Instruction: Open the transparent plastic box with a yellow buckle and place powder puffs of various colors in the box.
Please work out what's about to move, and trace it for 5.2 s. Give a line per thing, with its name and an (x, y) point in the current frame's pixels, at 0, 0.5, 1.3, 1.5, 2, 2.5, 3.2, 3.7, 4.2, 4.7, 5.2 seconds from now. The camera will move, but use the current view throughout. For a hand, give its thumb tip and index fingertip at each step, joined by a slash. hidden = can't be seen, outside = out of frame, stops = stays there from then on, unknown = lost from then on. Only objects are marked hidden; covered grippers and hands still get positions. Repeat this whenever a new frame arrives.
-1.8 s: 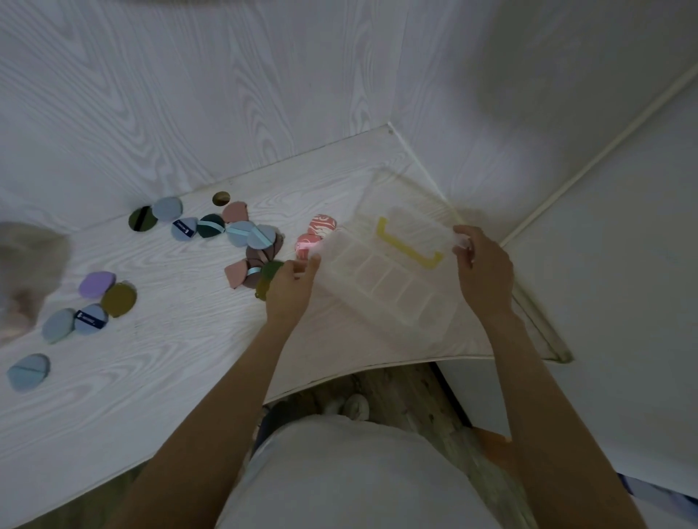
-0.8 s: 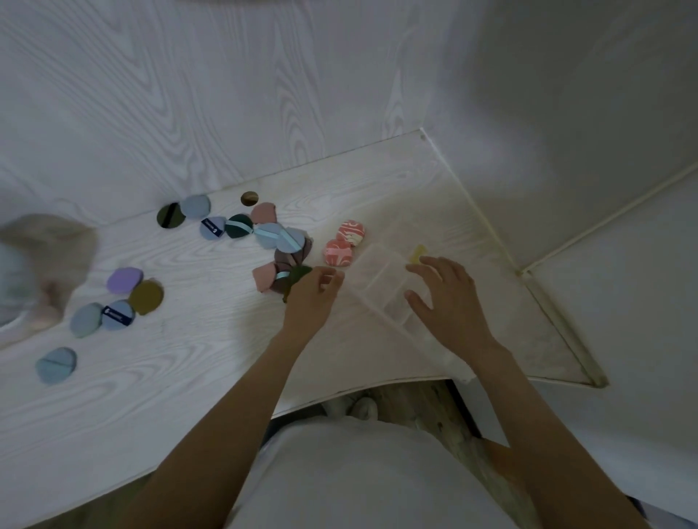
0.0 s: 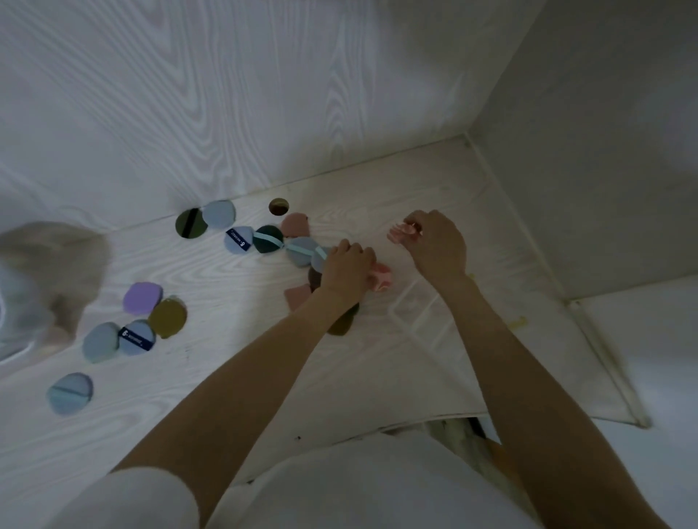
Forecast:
red and white patterned puff: (404, 232) (472, 287) (411, 312) (406, 315) stops
red and white patterned puff: (378, 277) (424, 286) (403, 310) (399, 318) stops
dusty pink puff: (296, 226) (296, 226) (296, 226) (296, 226) (296, 226) (295, 225) (450, 303) (469, 319) (459, 317) (445, 301) (407, 315)
dusty pink puff: (298, 297) (298, 297) (298, 297) (298, 297) (300, 298) (303, 299) (404, 307) (417, 320) (412, 316) (412, 316) hidden
left hand: (376, 267)/(369, 251) (433, 283)/(420, 282) (410, 314)/(411, 292) (396, 313)/(395, 288) (343, 281)/(342, 269) (302, 303)/(293, 287) (398, 303)/(396, 297) (423, 312)/(414, 311) (418, 314)/(398, 310) (416, 314)/(402, 313) (416, 320)/(404, 322)
right hand: (398, 229)/(406, 225) (487, 291)/(486, 285) (426, 307)/(415, 308) (415, 297)/(410, 299) (398, 267)/(395, 263) (297, 228)/(301, 210) (462, 309)/(466, 303) (482, 323)/(486, 317) (471, 320)/(474, 316) (458, 302)/(458, 298) (403, 302)/(402, 304)

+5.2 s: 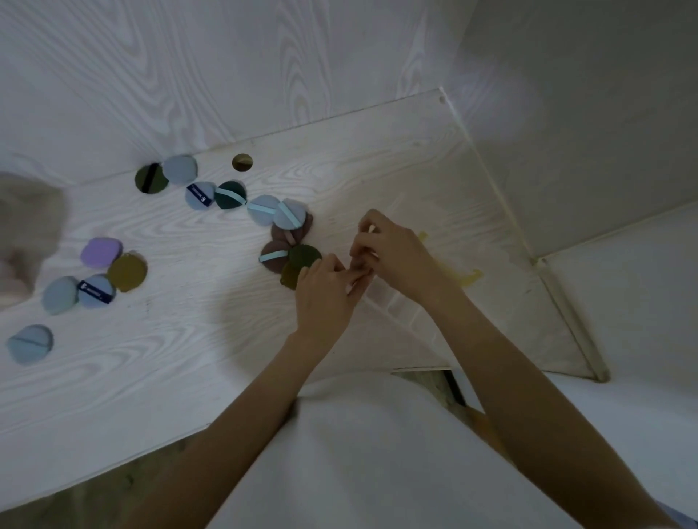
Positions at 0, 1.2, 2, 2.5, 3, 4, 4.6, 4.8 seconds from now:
dusty pink puff: (361, 265) (361, 275) (364, 279) stops
light blue puff with pale strap: (289, 214) (289, 214) (286, 217) (373, 230) (436, 269) (375, 287) stops
light blue puff with pale strap: (264, 209) (264, 209) (264, 209) (259, 196) (381, 269) hidden (371, 287) (371, 287)
left hand: (369, 269)/(361, 275) (355, 290)/(353, 279) (267, 248)/(259, 232) (253, 198)/(248, 193) (385, 275)/(382, 259) (368, 276)/(363, 268) (217, 238)/(220, 226) (176, 204)/(169, 189)
right hand: (358, 252)/(358, 255) (362, 257)/(357, 258) (287, 212)/(291, 199) (382, 231)/(384, 223) (443, 267)/(453, 253) (384, 265)/(392, 270) (319, 221)/(311, 215) (236, 190)/(232, 185)

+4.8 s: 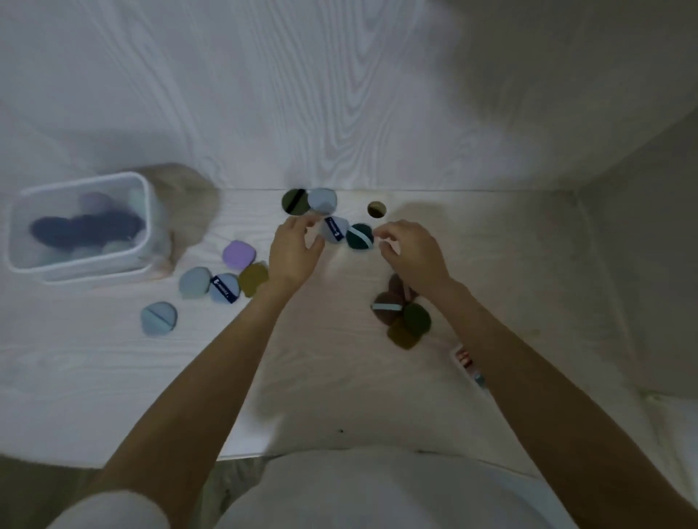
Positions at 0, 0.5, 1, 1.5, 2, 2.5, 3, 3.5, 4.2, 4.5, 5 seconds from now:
blue puff with navy label strap: (334, 229) (332, 225) (504, 338) (562, 401) (552, 384) (497, 373) (490, 377) stops
plain grey-blue puff: (322, 201) (325, 198) (402, 291) (509, 360) (500, 355) (497, 349) (508, 342) (524, 352) (541, 347) (526, 352) (495, 360)
left hand: (320, 235)/(316, 219) (313, 201)/(311, 186) (394, 287)/(393, 278) (510, 357)/(510, 341) (502, 349)/(502, 334) (498, 343)/(500, 326) (506, 336)/(505, 321) (509, 364)/(509, 341) (490, 383)/(488, 378) (488, 375)/(487, 366) (487, 379)/(483, 365)
right hand: (382, 241)/(376, 235) (328, 227)/(339, 212) (511, 336)/(513, 333) (574, 400)/(576, 396) (562, 384)/(564, 379) (508, 375)/(499, 366) (511, 373)/(502, 364) (530, 356)/(529, 363) (552, 359)/(548, 359) (539, 363)/(537, 354) (510, 369)/(514, 371)

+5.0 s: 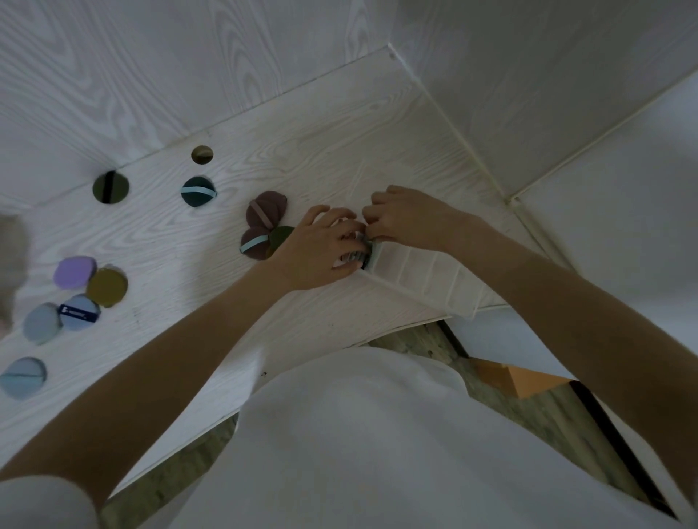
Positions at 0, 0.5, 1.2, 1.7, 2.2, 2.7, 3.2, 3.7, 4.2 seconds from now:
plain grey-blue puff: (362, 239) (366, 247) (363, 235) (354, 242) (363, 244) (371, 245) (379, 246) stops
dark green puff with pale strap: (197, 191) (197, 191) (197, 191) (197, 191) (197, 191) (200, 194) (215, 232) (391, 252) (414, 262)
olive green puff with black strap: (110, 187) (110, 187) (110, 187) (110, 187) (110, 187) (110, 187) (117, 192) (315, 226) (383, 250)
left hand: (359, 258)/(358, 249) (363, 254)/(357, 251) (362, 235)/(351, 227) (358, 248)/(343, 238) (266, 276)/(266, 267) (85, 271)/(80, 257) (118, 188)/(103, 187) (310, 229)/(305, 211) (379, 251)/(382, 236)
right hand: (381, 240)/(383, 239) (375, 241)/(377, 246) (372, 232)/(373, 234) (357, 240)/(370, 234) (344, 235)/(344, 233) (193, 212)/(173, 190) (198, 238)/(193, 223) (386, 258)/(385, 245) (415, 269)/(416, 257)

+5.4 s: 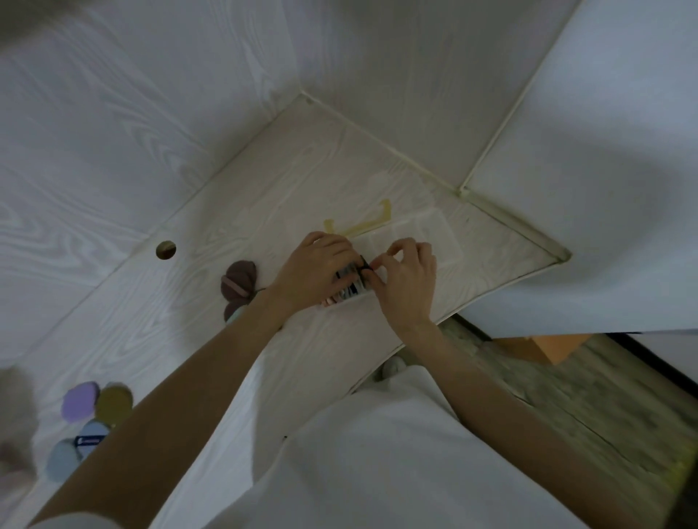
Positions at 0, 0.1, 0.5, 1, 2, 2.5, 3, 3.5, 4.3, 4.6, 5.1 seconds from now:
transparent plastic box with yellow buckle: (371, 249) (369, 250) (366, 245) (366, 245) (366, 245) (366, 245) (366, 245) (366, 245) (372, 247) (349, 250) (344, 254)
dark green puff with pale strap: (368, 270) (363, 275) (347, 275) stops
olive green puff with black strap: (361, 269) (358, 274) (346, 278) stops
plain dark green puff: (261, 303) (261, 303) (256, 306) (250, 310) (364, 267) (362, 267) (343, 271) stops
brown puff with light blue strap: (234, 312) (234, 312) (234, 312) (234, 312) (234, 312) (234, 312) (242, 313) (226, 306) (382, 271) (373, 263) (364, 263)
brown puff with brown strap: (239, 278) (239, 278) (239, 278) (239, 278) (239, 278) (239, 278) (234, 282) (279, 269) (411, 253) (387, 238) (362, 236)
left hand: (356, 276)/(356, 264) (352, 278)/(354, 261) (309, 273)/(313, 264) (239, 319)/(222, 304) (357, 302)/(356, 265) (313, 287)/(311, 260) (238, 315)/(224, 306) (224, 315)/(215, 305) (376, 273)/(378, 270) (370, 270)/(364, 259) (368, 262)/(361, 259)
right hand: (369, 271)/(377, 268) (369, 273)/(374, 274) (376, 268)/(380, 269) (259, 312)/(253, 290) (370, 257)/(371, 259) (366, 261)/(366, 247) (245, 270)/(228, 251) (297, 268)/(295, 260) (420, 260)/(420, 251) (396, 247)/(396, 239) (372, 245)/(374, 240)

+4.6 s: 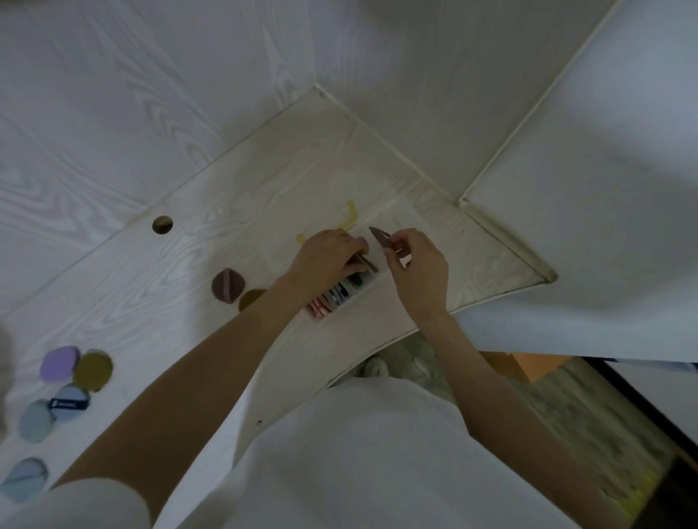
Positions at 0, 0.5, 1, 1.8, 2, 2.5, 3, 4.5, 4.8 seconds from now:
transparent plastic box with yellow buckle: (344, 245) (338, 249) (338, 251) (315, 250) (319, 245) (322, 245) (321, 244) (318, 247) (310, 245)
brown puff with light blue strap: (365, 262) (357, 261) (352, 260) (344, 245) (344, 245) (344, 245) (344, 245) (344, 245) hidden
brown puff with brown strap: (382, 238) (358, 233) (361, 255) (337, 243) (337, 242) (343, 239) (343, 239) (343, 239) hidden
brown puff with brown strap: (228, 285) (228, 285) (228, 285) (216, 256) (303, 221) (346, 233) (346, 235) (339, 236) hidden
left hand: (362, 268)/(357, 256) (361, 259)/(355, 256) (348, 255)/(353, 250) (207, 262)/(203, 255) (294, 222)/(295, 215) (335, 230)/(340, 227) (334, 224)/(335, 227) (326, 228)/(330, 225) (211, 293)/(216, 290)
right hand: (390, 248)/(391, 241) (367, 243)/(369, 238) (366, 255)/(370, 253) (357, 254)/(350, 246) (356, 257)/(352, 245) (356, 253)/(358, 247) (361, 241)/(361, 234) (355, 238)/(359, 242) (286, 261)/(278, 255)

